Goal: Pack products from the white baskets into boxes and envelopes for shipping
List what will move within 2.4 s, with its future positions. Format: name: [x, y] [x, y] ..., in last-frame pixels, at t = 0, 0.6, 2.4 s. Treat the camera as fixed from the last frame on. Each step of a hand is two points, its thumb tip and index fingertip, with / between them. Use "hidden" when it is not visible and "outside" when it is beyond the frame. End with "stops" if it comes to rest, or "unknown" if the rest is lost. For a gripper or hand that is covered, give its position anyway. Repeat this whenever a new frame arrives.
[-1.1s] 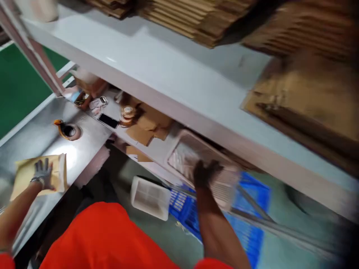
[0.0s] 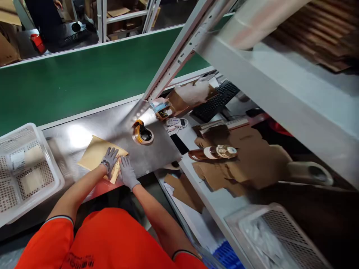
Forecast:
yellow padded envelope: [103, 158] [103, 159] [104, 175]
white shipping label: [18, 158] [18, 158] [108, 170]
left hand: [109, 177]/[123, 156] [109, 205]/[116, 183] [95, 169]/[101, 169]
right hand: [119, 172]/[118, 159] [117, 164]/[121, 150] [109, 168]/[110, 171]

